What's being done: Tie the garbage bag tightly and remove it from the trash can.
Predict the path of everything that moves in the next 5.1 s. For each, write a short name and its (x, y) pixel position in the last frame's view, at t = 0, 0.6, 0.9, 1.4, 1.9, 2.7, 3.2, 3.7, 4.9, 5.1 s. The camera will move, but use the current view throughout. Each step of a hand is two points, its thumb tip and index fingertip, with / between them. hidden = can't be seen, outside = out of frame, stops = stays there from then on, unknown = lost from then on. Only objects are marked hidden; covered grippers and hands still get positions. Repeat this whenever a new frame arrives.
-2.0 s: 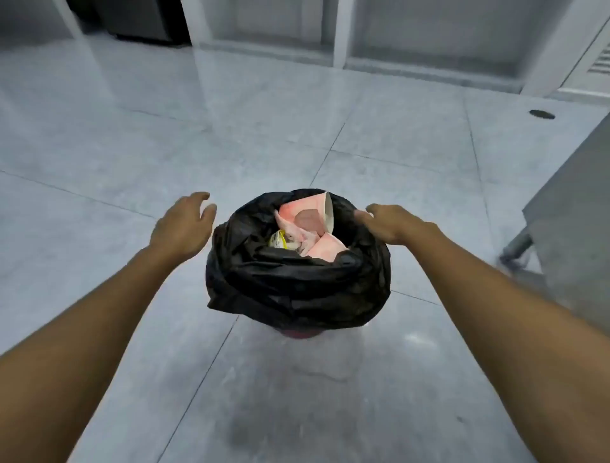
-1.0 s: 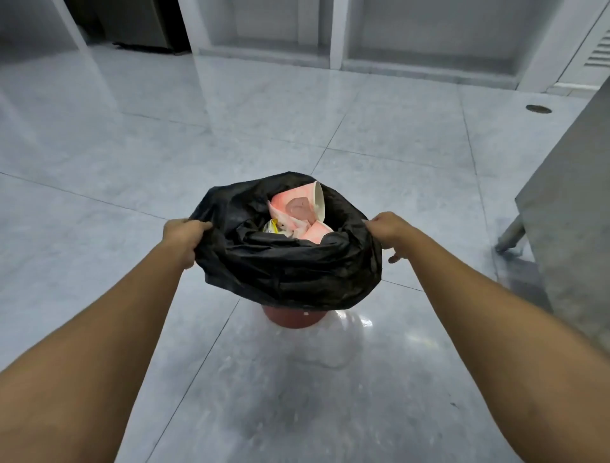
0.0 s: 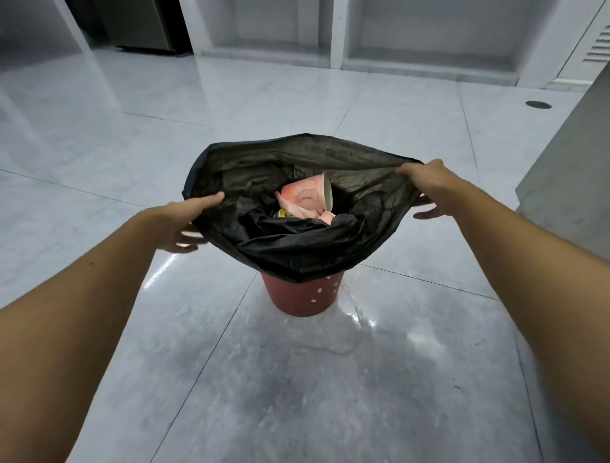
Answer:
black garbage bag: (300, 208) (304, 189) (300, 183) (305, 196) (307, 201) (310, 199) (309, 210) (319, 212) stops
left hand: (227, 197)/(211, 220) (201, 178)/(182, 190) (151, 126)/(173, 140) (244, 163)/(238, 161) (243, 177)/(248, 166) (289, 185)/(288, 180) (291, 202)/(306, 193) (292, 200)/(309, 191) (325, 180)/(325, 175) (328, 193)/(333, 182)
right hand: (398, 172)/(407, 178) (437, 155)/(428, 150) (429, 147)/(422, 137) (362, 162)/(377, 156) (356, 169)/(361, 177) (356, 143)/(363, 163) (322, 166)/(321, 171) (348, 156)/(348, 156) (346, 159)/(347, 149) (347, 162)/(348, 145)

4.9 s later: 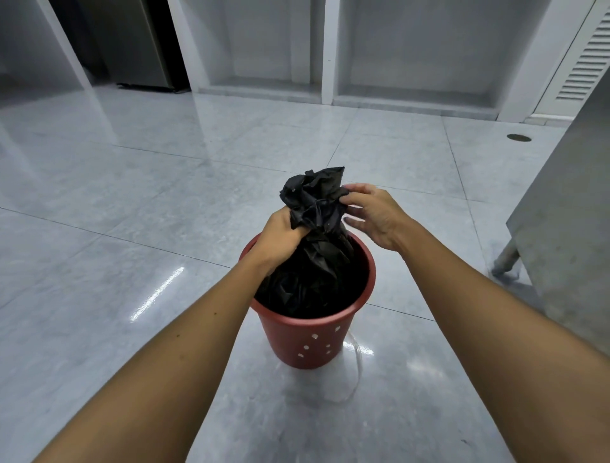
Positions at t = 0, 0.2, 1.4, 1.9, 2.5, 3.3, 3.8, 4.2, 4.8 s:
clear plastic tie strip: (359, 370) (359, 370) (359, 370) (367, 378) (400, 255) (375, 261) (365, 236) (323, 244) (322, 239)
left hand: (317, 221)/(317, 216) (320, 234)/(325, 223) (319, 216)/(317, 216) (317, 221)/(317, 221) (318, 215)/(321, 204) (317, 210)/(299, 223) (316, 220)/(288, 229) (318, 230)/(325, 239) (330, 241)/(326, 235)
right hand: (338, 200)/(338, 189) (338, 202)/(338, 186) (389, 296)/(385, 295) (381, 365)/(380, 364) (379, 208)/(376, 223) (323, 223)/(324, 226) (326, 215)/(338, 224) (330, 230)/(337, 236) (329, 226)/(332, 229)

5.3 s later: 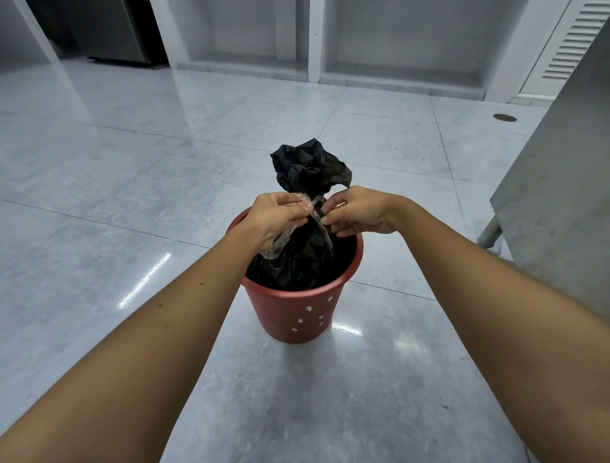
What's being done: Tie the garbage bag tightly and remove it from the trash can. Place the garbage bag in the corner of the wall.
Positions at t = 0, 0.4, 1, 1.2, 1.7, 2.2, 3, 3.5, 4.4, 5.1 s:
black garbage bag: (305, 231) (304, 234) (293, 237) (298, 243) (307, 236) (309, 246) (323, 247) (323, 252) outside hidden
clear plastic tie strip: (310, 208) (308, 202) (316, 214) (317, 221) (313, 206) hidden hidden (326, 228) outside hidden
left hand: (311, 211)/(307, 202) (308, 203)/(305, 200) (249, 219)/(258, 215) (251, 218)/(263, 217) (284, 214)/(302, 169) (281, 203)/(288, 201) (312, 218)/(324, 197) (307, 226)/(310, 224) outside unknown
right hand: (320, 223)/(319, 218) (311, 209)/(312, 223) (354, 212)/(358, 229) (369, 223)/(371, 239) (345, 187)/(340, 182) (321, 206)/(316, 192) (338, 203)/(333, 202) (371, 239)/(345, 222) outside unknown

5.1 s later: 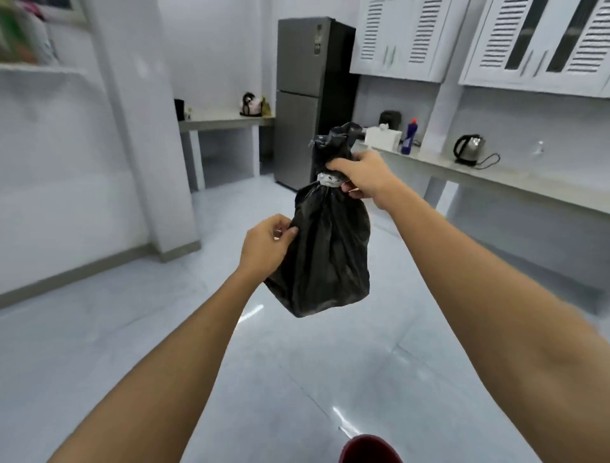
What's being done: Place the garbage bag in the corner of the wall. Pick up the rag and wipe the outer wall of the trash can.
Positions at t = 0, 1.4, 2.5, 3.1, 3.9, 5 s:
black garbage bag: (324, 234) (89, 169) (127, 217) (138, 248) stops
clear plastic tie strip: (330, 179) (76, 135) (124, 208) (136, 240) (118, 201) hidden
left hand: (297, 229)/(296, 234) (73, 163)/(64, 162) (116, 216)/(116, 216) (128, 247)/(129, 247) (116, 193)/(117, 190) (165, 184)/(178, 183)
right hand: (326, 164)/(336, 171) (75, 131)/(82, 130) (128, 200)/(127, 197) (141, 234)/(141, 234) (133, 191)/(137, 190) (172, 199)/(186, 204)

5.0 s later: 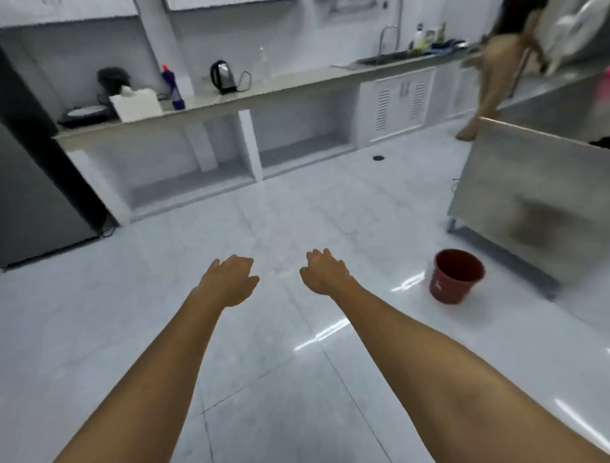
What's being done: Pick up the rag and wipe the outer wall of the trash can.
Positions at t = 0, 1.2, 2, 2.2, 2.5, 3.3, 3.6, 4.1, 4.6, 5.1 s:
blue rag with black trim: (600, 142) (600, 142) (600, 142) outside (609, 162) (595, 184) (575, 204) (528, 246) (462, 263) (454, 269)
left hand: (255, 275)/(248, 261) outside outside outside outside outside outside (545, 243)/(543, 243) (482, 285)/(476, 281) (480, 272)/(474, 279)
right hand: (307, 267)/(311, 259) outside outside outside outside outside outside (552, 229)/(547, 228) (481, 257)/(479, 259) (476, 263)/(477, 265)

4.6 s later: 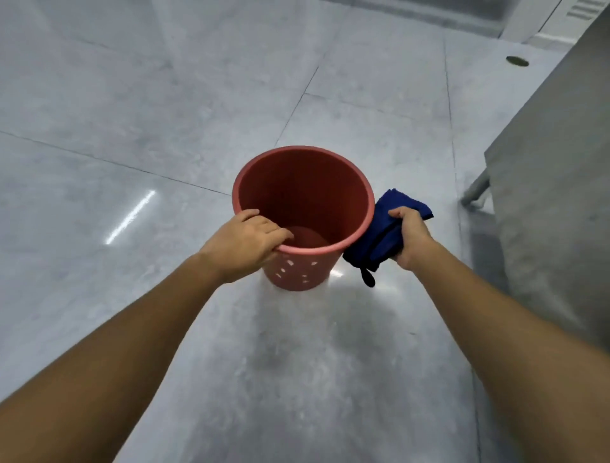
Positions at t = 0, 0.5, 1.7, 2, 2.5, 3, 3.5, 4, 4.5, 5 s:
red plastic trash can: (303, 218) (269, 220) (235, 234) (243, 234) (233, 246) (236, 248) (215, 251) (228, 243) (241, 239) (234, 248)
blue rag with black trim: (384, 231) (340, 219) (271, 193) (295, 217) (269, 199) (296, 232) (283, 231) (263, 206) (299, 223) (256, 195)
left hand: (283, 251)/(290, 237) (284, 203)/(260, 211) (214, 160)/(219, 207) (220, 164)/(198, 197) (212, 163)/(211, 206) (198, 195)/(183, 232) (161, 206)/(178, 191) (193, 186)/(196, 177) (181, 210)/(175, 235) (207, 176)/(209, 186)
right hand: (384, 215)/(381, 220) (335, 198)/(332, 207) (240, 185)/(263, 162) (285, 189)/(281, 203) (248, 186)/(262, 169) (293, 202)/(288, 220) (267, 218)/(275, 207) (241, 197)/(266, 177) (296, 203)/(300, 204) (238, 194)/(252, 164)

